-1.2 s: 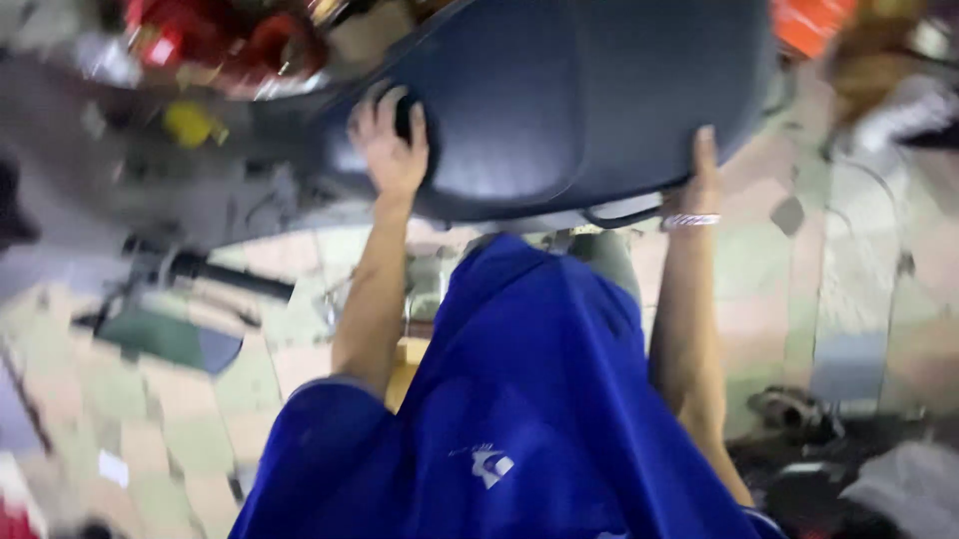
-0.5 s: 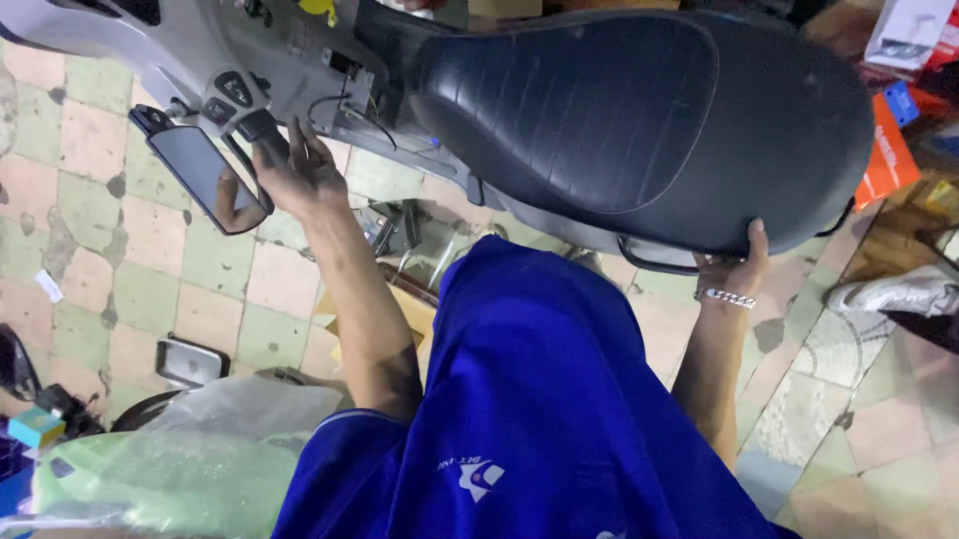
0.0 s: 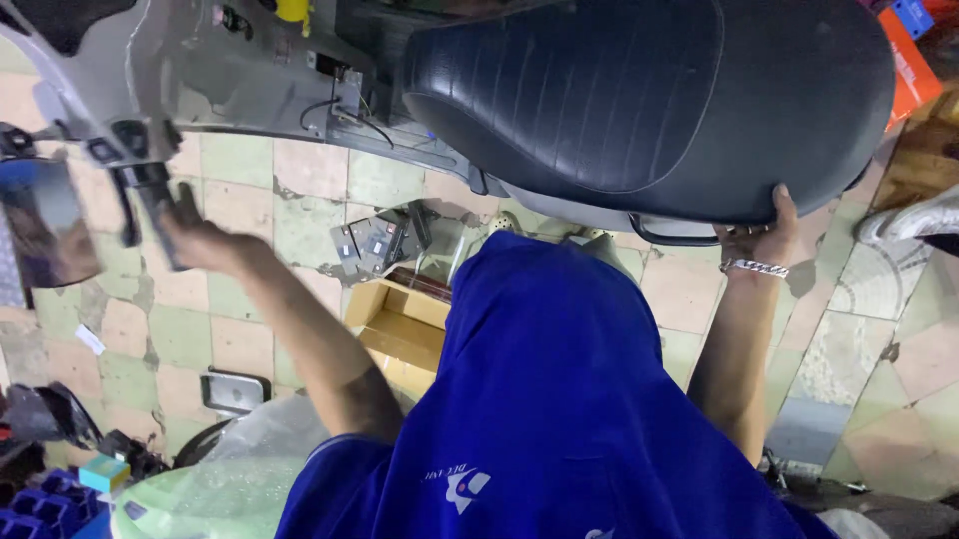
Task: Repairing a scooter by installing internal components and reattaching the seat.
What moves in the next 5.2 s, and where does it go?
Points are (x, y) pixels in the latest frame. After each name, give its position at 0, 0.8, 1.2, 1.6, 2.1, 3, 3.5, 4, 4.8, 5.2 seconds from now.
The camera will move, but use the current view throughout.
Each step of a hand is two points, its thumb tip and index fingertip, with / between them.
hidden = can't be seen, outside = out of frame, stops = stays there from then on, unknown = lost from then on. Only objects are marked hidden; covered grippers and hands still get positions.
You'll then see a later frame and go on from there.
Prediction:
black scooter seat: (644, 105) (693, 5) (708, 10) (512, 61) outside (320, 13) (388, 13) (407, 1) (412, 14) (399, 46)
gray storage bucket: hidden (630, 117) (630, 117) (630, 117) (630, 117) (630, 117) (634, 114) (714, 89) (754, 68) (725, 70)
scooter handlebar with mirror: (132, 147) (188, 167) stops
left hand: (167, 205)/(150, 193) (575, 127)/(587, 29) (575, 124)/(553, 15) (445, 140)/(340, 119) (473, 129)/(369, 76) (382, 174)/(357, 170) (661, 200)/(657, 165) (742, 194)/(743, 177) (795, 157)/(762, 172) (769, 154)/(739, 169)
right hand: (778, 188)/(770, 187) (770, 154)/(799, 145) (749, 156)/(766, 156) (735, 159)/(766, 146) (626, 31)/outside (737, 155)/(777, 131) (720, 185)/(725, 183) (770, 168)/(768, 166) (679, 198)/(677, 182) (648, 200)/(654, 177)

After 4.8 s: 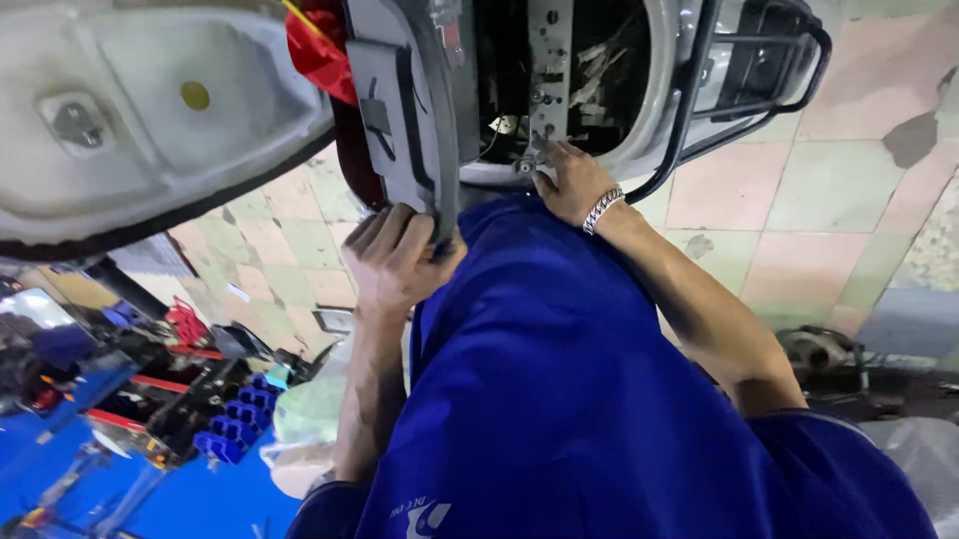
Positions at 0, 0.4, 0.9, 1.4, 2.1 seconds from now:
black scooter seat: (142, 120) (152, 148) (140, 142) (130, 122) (130, 109)
gray storage bucket: (402, 120) (357, 142) (354, 135) (359, 121) (369, 103)
left hand: (456, 221)/(426, 242) (414, 231)/(390, 251) (407, 239)/(376, 263) (405, 232)/(369, 258) (412, 222)/(378, 248)
right hand: (532, 175)/(536, 151) (519, 172)/(527, 140) (518, 94)/(516, 72) (505, 51)/(512, 39) outside/(544, 0)

